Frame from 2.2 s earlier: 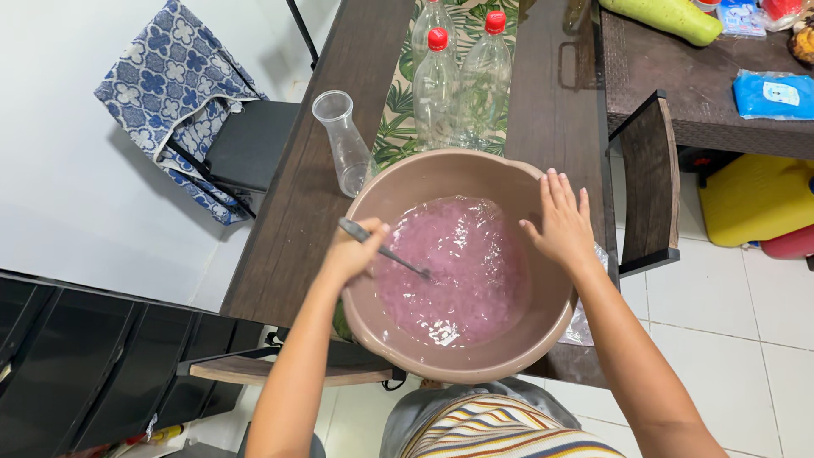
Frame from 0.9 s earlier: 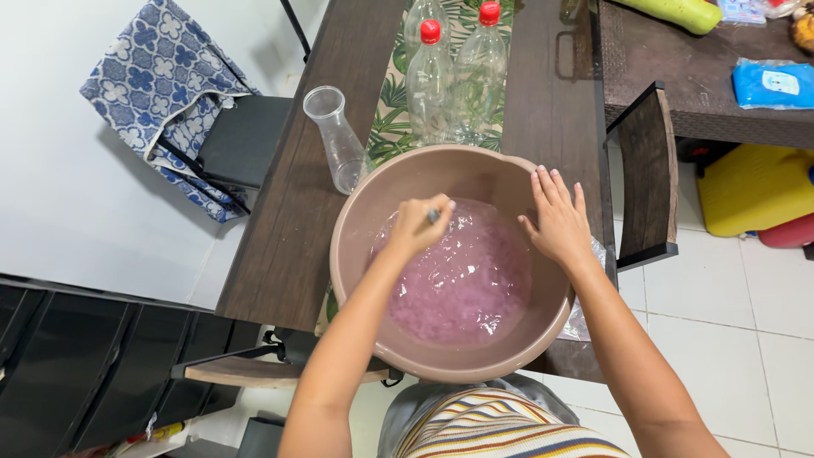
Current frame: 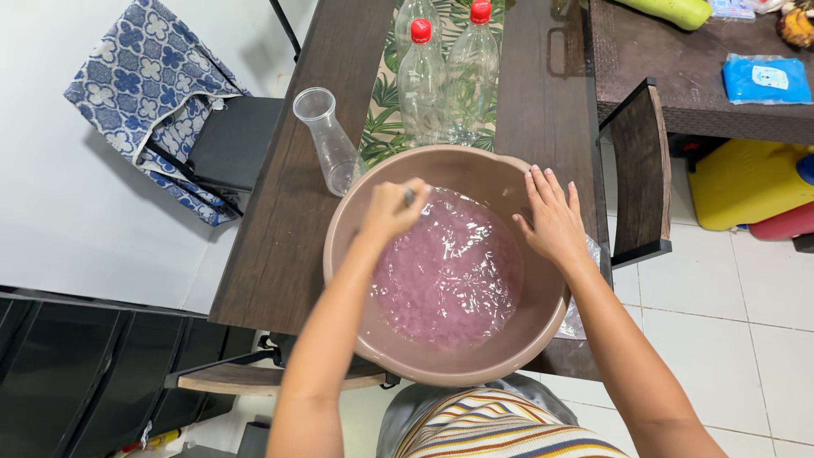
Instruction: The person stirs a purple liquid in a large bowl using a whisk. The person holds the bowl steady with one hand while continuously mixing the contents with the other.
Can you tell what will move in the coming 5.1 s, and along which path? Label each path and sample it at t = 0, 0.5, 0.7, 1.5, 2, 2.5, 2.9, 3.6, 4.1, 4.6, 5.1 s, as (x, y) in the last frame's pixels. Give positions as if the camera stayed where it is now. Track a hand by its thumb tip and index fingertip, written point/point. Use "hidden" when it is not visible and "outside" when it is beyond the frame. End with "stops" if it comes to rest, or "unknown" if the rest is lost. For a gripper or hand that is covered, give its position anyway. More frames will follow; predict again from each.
gray-handled metal whisk: (410, 206) (393, 262) (391, 216) (432, 219) (383, 205) (389, 257) (448, 243) (435, 234) (412, 254) (444, 246) (401, 232)
left hand: (429, 189)/(424, 195) (406, 238)/(395, 252) (401, 197)/(391, 207) (445, 204)/(438, 214) (397, 191)/(392, 203) (405, 232)/(400, 235) (453, 232)/(446, 240) (460, 212)/(452, 206) (435, 239)/(424, 244) (449, 247)/(446, 239) (409, 218)/(401, 213)
right hand: (515, 218)/(531, 172) (516, 218)/(530, 172) (516, 217)/(532, 173) (515, 217)/(530, 173) (514, 218)/(530, 172) (516, 216)/(531, 172) (517, 218)/(531, 173) (518, 220)/(530, 175) (416, 283)/(412, 263) (456, 257)/(465, 252) (427, 234)/(403, 201)

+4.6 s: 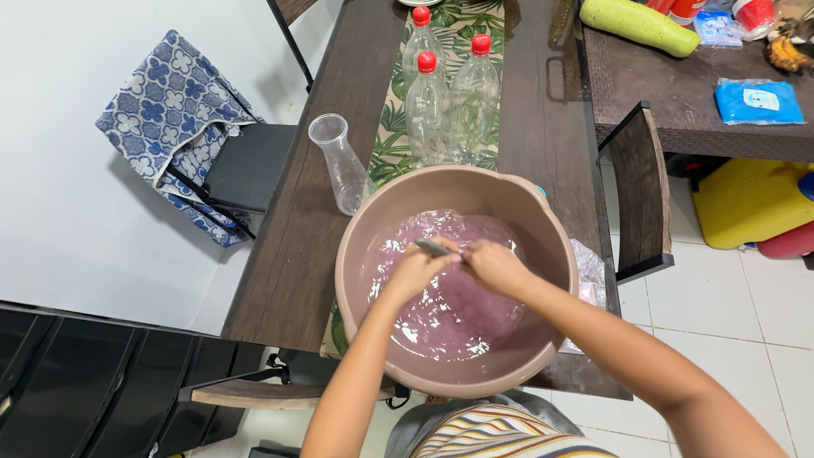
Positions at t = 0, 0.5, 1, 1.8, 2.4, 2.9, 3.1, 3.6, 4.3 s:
gray-handled metal whisk: (452, 257) (410, 244) (458, 279) (470, 275) (456, 230) (428, 295) (415, 236) (470, 307) (473, 271)
left hand: (457, 258)/(453, 250) (418, 230)/(410, 226) (451, 270)/(448, 263) (468, 286)/(467, 280) (451, 231)/(451, 224) (427, 300)/(423, 295) (414, 236)/(413, 232) (466, 317)/(460, 313) (471, 281)/(471, 278)
right hand: (463, 268)/(471, 264) (435, 246)/(412, 215) (448, 264)/(437, 226) (467, 283)/(459, 261) (450, 230)/(443, 208) (428, 294)/(420, 274) (414, 233)/(408, 214) (473, 311)/(459, 289) (472, 279)/(465, 256)

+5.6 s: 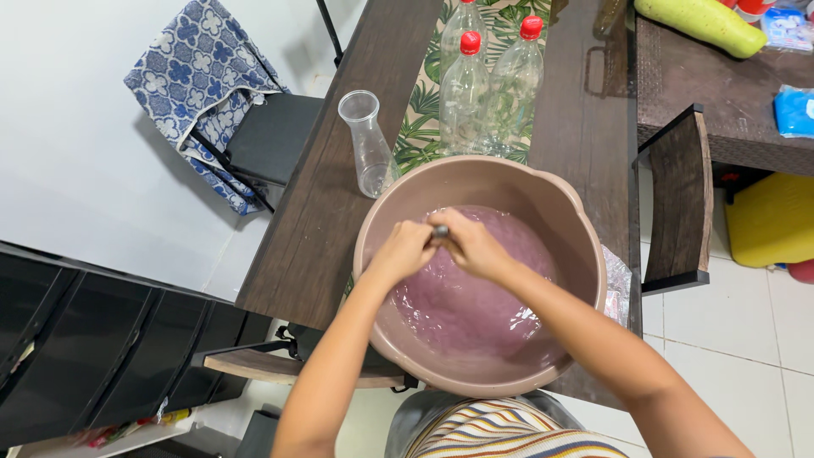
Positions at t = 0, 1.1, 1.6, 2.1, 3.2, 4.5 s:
gray-handled metal whisk: (439, 237) (444, 235) (511, 309) (447, 219) (474, 223) (448, 316)
left hand: (435, 245)/(432, 242) (452, 231)/(449, 224) (503, 314)/(496, 307) (440, 218)/(440, 211) (470, 222)/(467, 215) (452, 330)/(451, 321)
right hand: (440, 241)/(431, 221) (454, 226)/(449, 204) (507, 310)/(503, 281) (442, 215)/(437, 192) (474, 220)/(472, 196) (455, 328)/(446, 302)

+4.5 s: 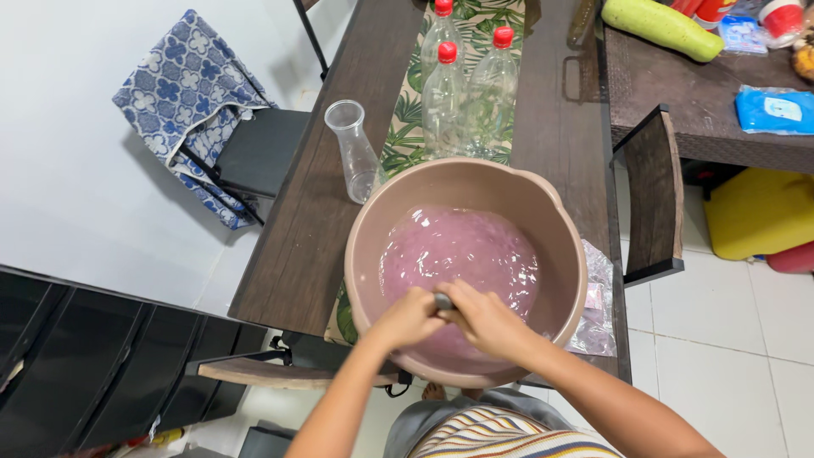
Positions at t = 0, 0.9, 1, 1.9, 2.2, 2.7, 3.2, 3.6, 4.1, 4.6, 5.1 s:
gray-handled metal whisk: (443, 305) (492, 294) (485, 306) (457, 241) (444, 244) (447, 275) (494, 259) (437, 227) (495, 282) (449, 221) (478, 269)
left hand: (446, 320)/(446, 311) (483, 303)/(479, 298) (479, 309)/(476, 300) (454, 244)/(450, 240) (440, 243)/(436, 237) (442, 280)/(439, 278) (490, 265)/(485, 261) (435, 231)/(430, 230) (497, 282)/(500, 267) (458, 212)/(450, 203) (491, 269)/(483, 263)
right hand: (449, 316)/(440, 291) (493, 299)/(482, 273) (483, 304)/(475, 278) (452, 242)/(443, 220) (442, 238)/(435, 216) (453, 276)/(437, 261) (500, 259)/(486, 238) (442, 231)/(425, 215) (500, 280)/(486, 249) (498, 243)/(493, 210) (508, 251)/(503, 235)

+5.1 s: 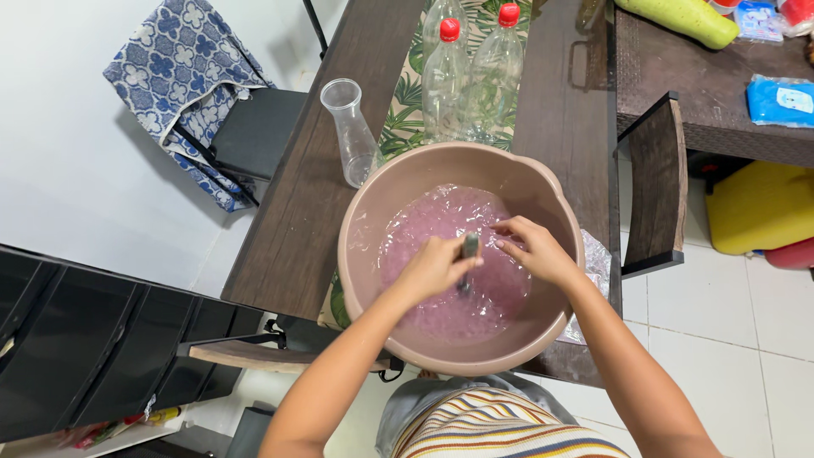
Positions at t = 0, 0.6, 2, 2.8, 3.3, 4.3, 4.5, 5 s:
gray-handled metal whisk: (467, 262) (419, 267) (438, 208) (448, 200) (478, 268) (422, 211) (424, 256) (486, 204)
left hand: (479, 262)/(471, 256) (432, 265)/(425, 256) (447, 201)/(441, 191) (458, 191)/(451, 182) (490, 268)/(487, 255) (431, 204)/(424, 199) (439, 257)/(433, 248) (499, 198)/(494, 190)
right hand: (498, 244)/(493, 227) (504, 241)/(499, 227) (559, 213)/(560, 198) stops

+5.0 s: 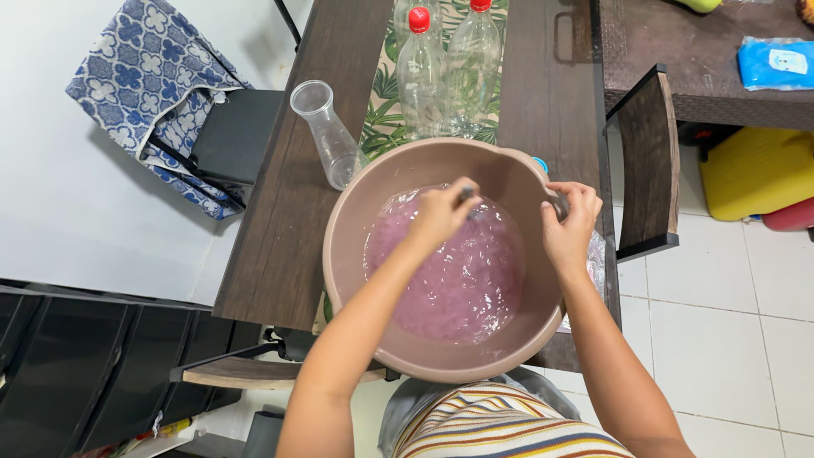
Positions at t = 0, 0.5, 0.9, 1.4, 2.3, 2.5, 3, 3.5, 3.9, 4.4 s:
gray-handled metal whisk: (468, 204) (453, 274) (453, 202) (457, 275) (471, 232) (429, 196) (469, 274) (405, 215) (489, 299) (405, 235)
left hand: (481, 196)/(475, 187) (460, 284)/(462, 265) (468, 194)/(461, 184) (474, 268)/(465, 259) (476, 220)/(471, 218) (437, 187)/(430, 182) (488, 270)/(479, 260) (413, 205)/(406, 203) (501, 302)/(501, 289) (415, 227)/(408, 222)

